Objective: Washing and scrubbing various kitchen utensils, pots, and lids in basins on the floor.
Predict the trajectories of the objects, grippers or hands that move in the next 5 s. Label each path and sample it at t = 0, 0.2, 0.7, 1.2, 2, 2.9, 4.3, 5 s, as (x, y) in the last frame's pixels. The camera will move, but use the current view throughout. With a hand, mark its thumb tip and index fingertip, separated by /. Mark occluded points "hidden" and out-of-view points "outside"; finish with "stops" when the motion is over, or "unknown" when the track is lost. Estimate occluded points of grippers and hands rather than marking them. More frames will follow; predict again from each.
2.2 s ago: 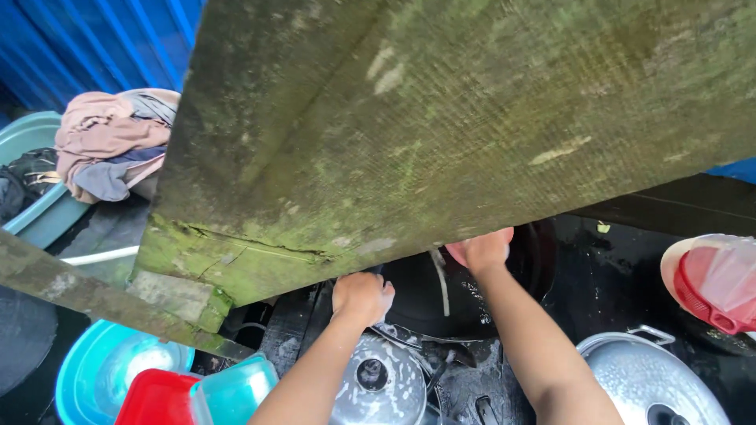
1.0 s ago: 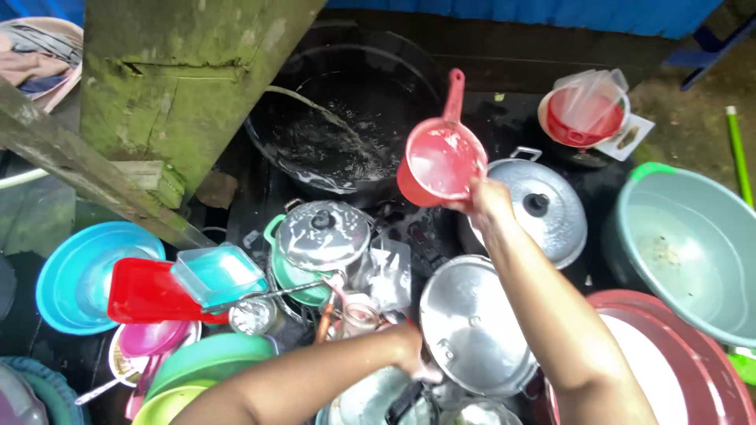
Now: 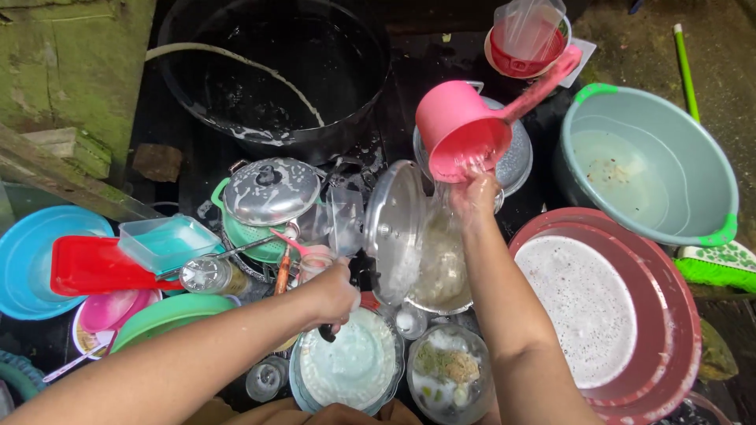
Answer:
pink plastic water dipper: (465, 131) (485, 126) (525, 131) (473, 132) (451, 127) (439, 133) (273, 130) (300, 66)
pressure cooker lid with black handle: (396, 233) (393, 232) (403, 237) (407, 237) (410, 235) (404, 249) stops
domed aluminium steamer lid: (510, 159) (510, 159) (510, 159) (510, 159) (510, 159) (510, 159) (473, 167) (548, 161)
left hand: (353, 303)/(353, 263) (351, 300)/(351, 263) (369, 312)/(368, 285) (373, 319)/(370, 273) (382, 354)/(383, 339) (392, 365)/(386, 357) (283, 142)/(281, 146) (281, 85)/(285, 103)
right hand: (466, 163)/(475, 147) (479, 154)/(478, 144) (511, 153)/(499, 137) (465, 165)/(470, 149) (467, 156)/(489, 130) (464, 158)/(484, 133) (471, 156)/(474, 136) (561, 146)/(557, 129)

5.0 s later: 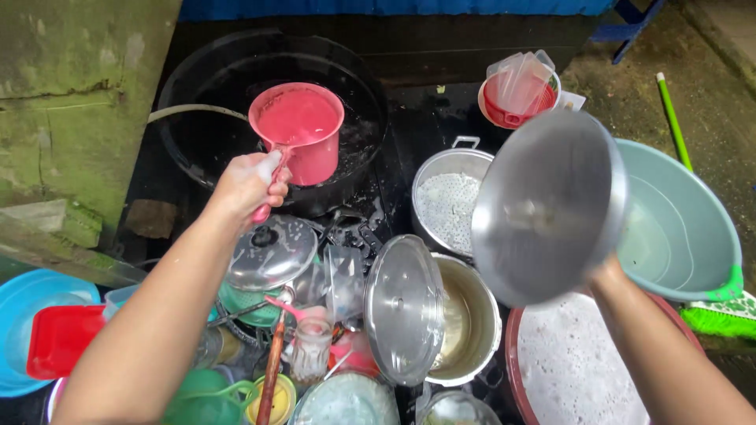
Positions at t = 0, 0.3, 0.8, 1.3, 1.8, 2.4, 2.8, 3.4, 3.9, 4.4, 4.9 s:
pink plastic water dipper: (298, 132) (317, 176) (381, 231) (445, 257) (463, 229) (494, 217) (568, 231) (613, 269) (681, 258) (240, 124) (238, 149)
domed aluminium steamer lid: (548, 208) (526, 310) (491, 306) (485, 304) (478, 316) (485, 319) (609, 310) (641, 359) (604, 365) (591, 386) (598, 359)
left hand: (279, 151)/(283, 168) (287, 205)/(289, 221) (342, 272)/(340, 283) (415, 311)/(410, 306) (451, 285)/(440, 269) (487, 277)/(468, 267) (546, 293)/(527, 282) (596, 343)/(590, 332) (580, 319)/(589, 304) (261, 176)/(254, 170) (259, 178)/(254, 179)
right hand: (561, 201)/(555, 183) (538, 266)/(533, 247) (507, 311)/(505, 291) (548, 294)/(546, 249) (503, 257)/(511, 250) (501, 243)/(505, 240) (678, 267)/(659, 243) (588, 310)/(590, 298) (568, 319)/(569, 306) (568, 308)/(559, 297) (485, 237)/(480, 231)

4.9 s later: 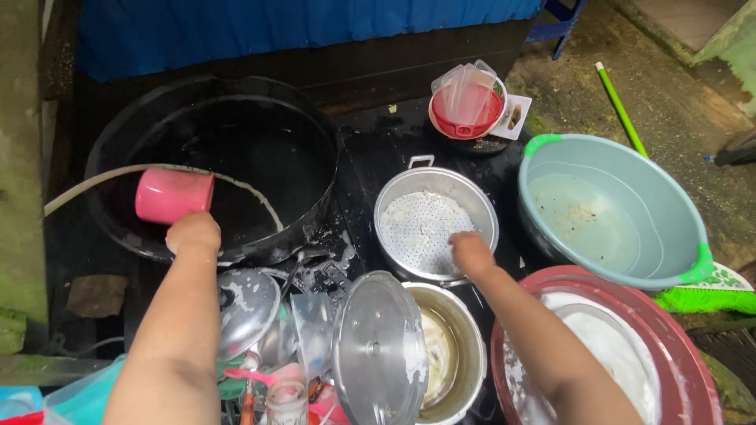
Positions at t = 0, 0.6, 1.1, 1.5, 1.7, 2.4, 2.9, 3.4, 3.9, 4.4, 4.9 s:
pink plastic water dipper: (175, 196) (192, 213) (227, 208) (199, 210) (227, 216) (279, 184) (456, 249) (560, 324) (647, 319) (516, 196) (247, 187)
perforated metal steamer plate: (426, 231) (426, 231) (426, 231) (424, 227) (422, 226) (582, 316) (595, 376) (604, 383) (591, 374) (607, 386) (597, 371)
left hand: (204, 224)/(200, 224) (217, 233)/(214, 235) (231, 221)/(222, 232) (222, 237)/(221, 239) (234, 234)/(230, 238) (255, 214)/(257, 225) (415, 312)/(416, 307) (553, 390)/(540, 366) (606, 395)/(605, 375) (492, 310)/(489, 284) (262, 257)/(252, 244)
right hand: (455, 248)/(449, 243) (409, 245)/(417, 228) (425, 239)/(425, 234) (420, 237)/(420, 232) (421, 235)/(419, 231) (565, 310)/(576, 314) (563, 366)/(568, 365) (554, 366)/(553, 361) (548, 367)/(550, 354) (563, 388)/(569, 361) (593, 353)/(615, 344)

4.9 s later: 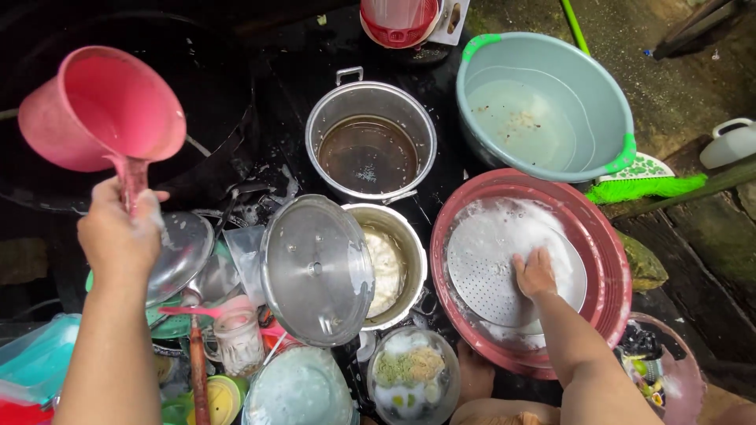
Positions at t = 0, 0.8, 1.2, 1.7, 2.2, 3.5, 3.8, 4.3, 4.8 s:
pink plastic water dipper: (104, 112) (127, 147) (141, 144) (134, 143) (152, 148) (147, 140) stops
pressure cooker lid with black handle: (317, 269) (317, 269) (317, 269) (317, 269) (317, 269) (317, 269) (317, 269) (327, 254) (398, 185)
soapy green-yellow scrubbing sponge: (409, 366) (409, 366) (409, 366) (409, 366) (409, 366) (410, 369) (412, 327) (414, 328) (418, 346)
clear round soap bowl: (412, 377) (412, 377) (412, 377) (412, 377) (412, 377) (412, 377) (424, 356) (427, 357) (423, 365)
left hand: (148, 191)/(136, 179) (143, 184)/(132, 191) (149, 186)/(136, 191) (145, 186)/(130, 188) (159, 187)/(143, 188) (386, 389)/(370, 390) (366, 379)/(362, 378) (343, 352)/(332, 366) (322, 326)/(311, 297)
right hand: (516, 256)/(536, 246) (447, 279)/(445, 253) (515, 282)/(536, 270) (495, 273)/(509, 257) (459, 284)/(462, 284) (427, 371)/(409, 362) (416, 335)/(419, 311) (422, 325)/(418, 317) (416, 342)/(410, 320)

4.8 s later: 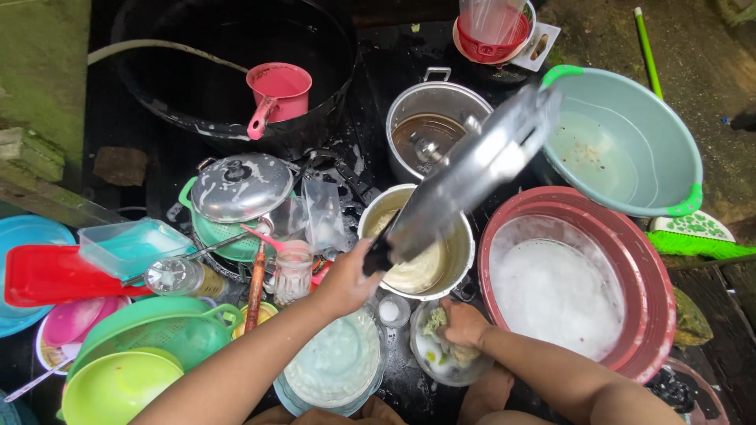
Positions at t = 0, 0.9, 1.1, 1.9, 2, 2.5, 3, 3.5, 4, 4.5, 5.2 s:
pressure cooker lid with black handle: (475, 169) (425, 190) (432, 193) (424, 191) (419, 191) (422, 175) (416, 185) (415, 178) (416, 174) (414, 175) (437, 151)
soapy green-yellow scrubbing sponge: (446, 331) (384, 182) (378, 178) (422, 231) (406, 237) (384, 192) (457, 136) (405, 226) (460, 139) (393, 227) (462, 236)
left hand: (381, 272)/(377, 246) (394, 295)/(394, 269) (397, 303)/(397, 275) (390, 301)/(393, 276) (388, 300)/(391, 272) (390, 297)/(390, 268) (383, 304)/(385, 269) (381, 297)/(385, 266) (385, 302)/(389, 263) (378, 289)/(378, 265) (389, 283)/(392, 282)
right hand: (444, 327)/(441, 308) (390, 220)/(389, 195) (386, 207)/(378, 193) (424, 248)/(428, 231) (412, 250)/(415, 232) (404, 217)/(387, 203) (450, 160)/(449, 152) (418, 246)/(415, 224) (449, 168)/(451, 149) (408, 235)/(406, 215) (452, 215)/(449, 180)

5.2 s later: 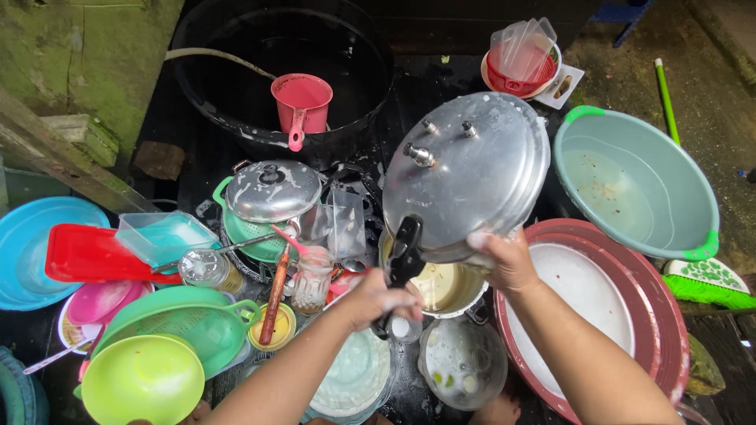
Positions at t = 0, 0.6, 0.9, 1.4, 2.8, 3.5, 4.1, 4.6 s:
pressure cooker lid with black handle: (465, 175) (447, 173) (439, 178) (448, 175) (449, 186) (463, 161) (446, 175) (440, 180)
soapy green-yellow scrubbing sponge: (484, 255) (507, 210) (445, 223) (544, 186) (419, 164) (402, 141) (528, 130) (479, 159)
left hand: (410, 295)/(412, 295) (409, 288)/(402, 274) (407, 298)/(405, 281) (413, 302)/(405, 290) (396, 304)/(385, 290) (397, 291)/(379, 278) (401, 299)/(385, 288) (401, 300)/(390, 287)
right hand: (477, 234)/(474, 202) (489, 210)/(507, 197) (449, 232)/(453, 218) (533, 190)/(545, 183) (413, 203)/(409, 185) (380, 185)/(392, 160) (528, 124)/(539, 111) (490, 186)/(476, 168)

